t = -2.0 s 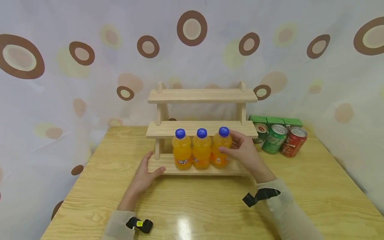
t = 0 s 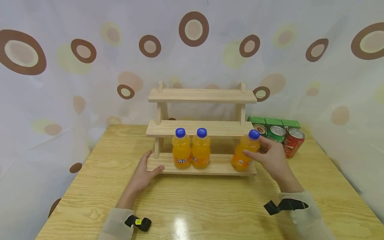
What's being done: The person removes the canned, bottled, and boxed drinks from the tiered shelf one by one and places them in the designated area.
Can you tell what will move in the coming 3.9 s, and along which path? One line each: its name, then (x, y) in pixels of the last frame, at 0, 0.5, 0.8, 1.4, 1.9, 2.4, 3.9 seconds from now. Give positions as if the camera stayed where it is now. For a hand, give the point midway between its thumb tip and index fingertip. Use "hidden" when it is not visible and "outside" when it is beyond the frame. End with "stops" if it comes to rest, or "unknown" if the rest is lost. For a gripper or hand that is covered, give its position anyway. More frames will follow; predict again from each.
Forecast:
orange soda bottle with blue cap: (246, 152) (256, 153) (262, 152) (269, 150) (265, 150) (262, 149) (261, 148)
right hand: (248, 141) (258, 142) (265, 142) (271, 139) (269, 139) (265, 138) (266, 148)

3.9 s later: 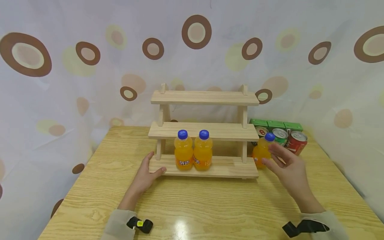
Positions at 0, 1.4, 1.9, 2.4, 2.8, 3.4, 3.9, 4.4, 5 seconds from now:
orange soda bottle with blue cap: (203, 151) (203, 151) (203, 151) (211, 154) (225, 156) (247, 161) (272, 167) (286, 166) (284, 158)
right hand: (268, 150) (221, 144) (206, 144) (211, 148) (226, 151) (248, 155) (271, 159) (286, 158) (285, 151)

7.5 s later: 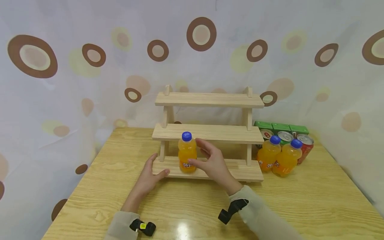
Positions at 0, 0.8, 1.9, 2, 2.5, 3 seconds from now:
orange soda bottle with blue cap: (187, 153) (212, 160) (285, 171) (293, 174) (314, 169) (308, 162)
right hand: (196, 148) (214, 155) (285, 164) (293, 166) (314, 162) (308, 155)

